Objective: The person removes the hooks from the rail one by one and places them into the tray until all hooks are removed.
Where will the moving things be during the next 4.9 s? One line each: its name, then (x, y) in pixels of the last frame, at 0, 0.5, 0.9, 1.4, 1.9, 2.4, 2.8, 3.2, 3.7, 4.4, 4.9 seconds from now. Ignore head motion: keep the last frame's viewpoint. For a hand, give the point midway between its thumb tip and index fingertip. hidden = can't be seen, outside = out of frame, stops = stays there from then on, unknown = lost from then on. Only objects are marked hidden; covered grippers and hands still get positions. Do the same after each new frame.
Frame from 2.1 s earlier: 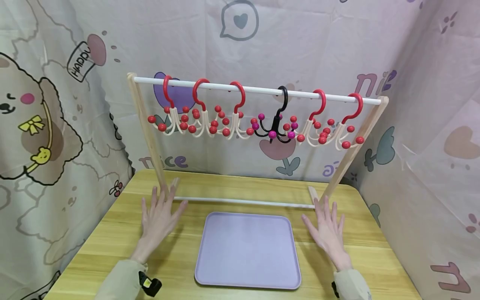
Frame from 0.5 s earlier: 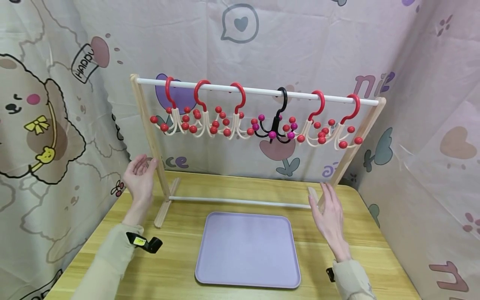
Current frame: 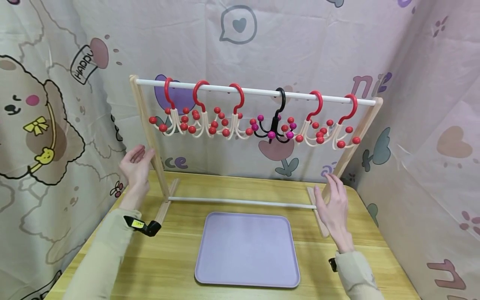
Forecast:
left hand: (141, 146) (145, 142) (144, 139) stops
right hand: (319, 181) (329, 168) (338, 157) (348, 136) (350, 119) (348, 113) (346, 115) (346, 114) (345, 114) (351, 109) (354, 108)

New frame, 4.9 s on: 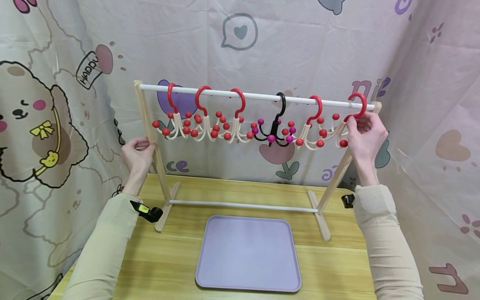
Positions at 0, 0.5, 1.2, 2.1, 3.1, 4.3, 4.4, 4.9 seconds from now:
red and cream multi-prong hook: (343, 126) (345, 126) (348, 129) (352, 147) (301, 184) (243, 210) (240, 212) (228, 220)
right hand: (353, 112) (355, 113) (363, 117) (368, 137) (308, 182) (244, 207) (240, 208) (227, 215)

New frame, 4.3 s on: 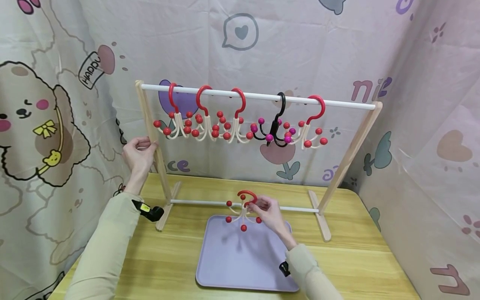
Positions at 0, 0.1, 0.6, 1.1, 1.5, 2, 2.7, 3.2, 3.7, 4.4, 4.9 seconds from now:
red and cream multi-prong hook: (244, 210) (241, 212) (229, 220) (223, 224) stops
right hand: (245, 206) (241, 208) (228, 215) (222, 218) (221, 219) (221, 219) (226, 217) (234, 204) (250, 188) (271, 167) (290, 150)

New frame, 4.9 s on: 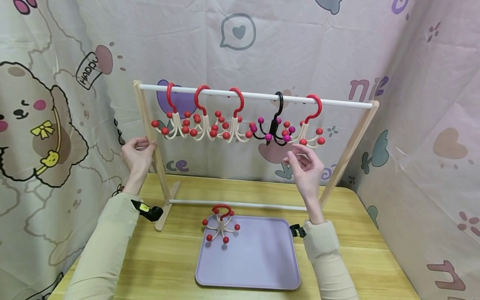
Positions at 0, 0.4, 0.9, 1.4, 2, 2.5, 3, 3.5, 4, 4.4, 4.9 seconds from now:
red and cream multi-prong hook: (305, 127) (305, 127) (305, 127) (305, 127) (306, 126) (306, 126) (307, 126) (309, 124) (312, 121) (316, 124) (319, 136)
right hand: (288, 149) (301, 138) (314, 124) (315, 116) (311, 112) (311, 112) (314, 112) (317, 112) (323, 109) (329, 114) (333, 129)

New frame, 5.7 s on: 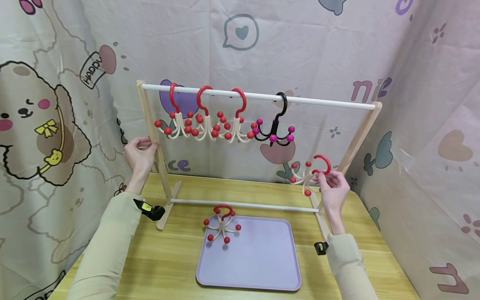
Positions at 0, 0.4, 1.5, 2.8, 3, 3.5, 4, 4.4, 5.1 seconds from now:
red and cream multi-prong hook: (310, 177) (295, 194) (271, 220) (256, 229) (255, 229) (252, 229) stops
right hand: (319, 173) (302, 191) (277, 217) (259, 223) (257, 223) (253, 223) stops

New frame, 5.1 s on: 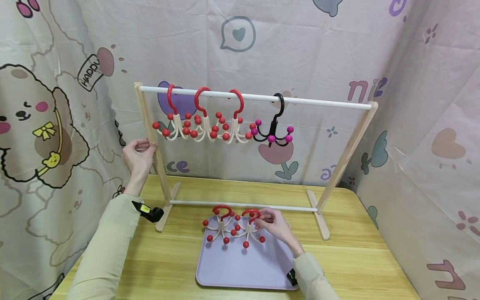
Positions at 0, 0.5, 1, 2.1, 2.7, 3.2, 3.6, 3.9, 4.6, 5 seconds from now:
right hand: (251, 221) (255, 215) (264, 199) (284, 124) (277, 111) (276, 112) (276, 112) (276, 111) (284, 110) (287, 114)

